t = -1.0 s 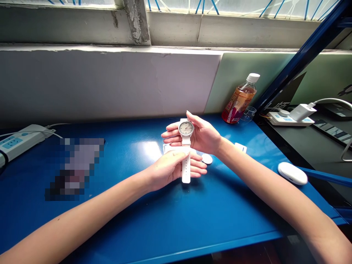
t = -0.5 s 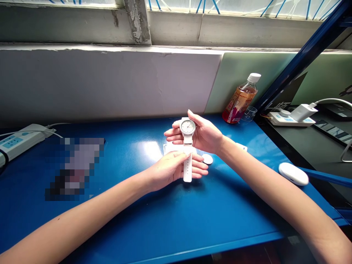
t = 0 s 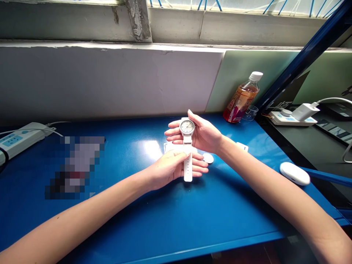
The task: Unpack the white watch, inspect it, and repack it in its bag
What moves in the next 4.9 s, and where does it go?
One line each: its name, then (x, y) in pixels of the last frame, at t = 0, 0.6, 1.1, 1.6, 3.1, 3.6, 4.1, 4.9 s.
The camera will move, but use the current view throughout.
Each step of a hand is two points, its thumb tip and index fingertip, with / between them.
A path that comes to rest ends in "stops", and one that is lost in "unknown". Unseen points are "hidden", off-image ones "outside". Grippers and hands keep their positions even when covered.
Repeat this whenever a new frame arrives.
white wristwatch: (188, 138) (186, 135) (183, 131) (187, 133) stops
left hand: (196, 151)/(207, 159) (195, 146)/(203, 155) (193, 141)/(195, 149) (196, 146)/(200, 152) (195, 149)/(203, 153) (193, 150)/(203, 154) (192, 151)/(202, 154) (195, 150)/(198, 156)
right hand: (186, 112)/(170, 126) (188, 112)/(169, 123) (184, 115)/(172, 116) (180, 114)/(171, 117) (181, 136)/(169, 121) (181, 128)/(169, 122) (185, 111)/(170, 124) (188, 112)/(168, 123)

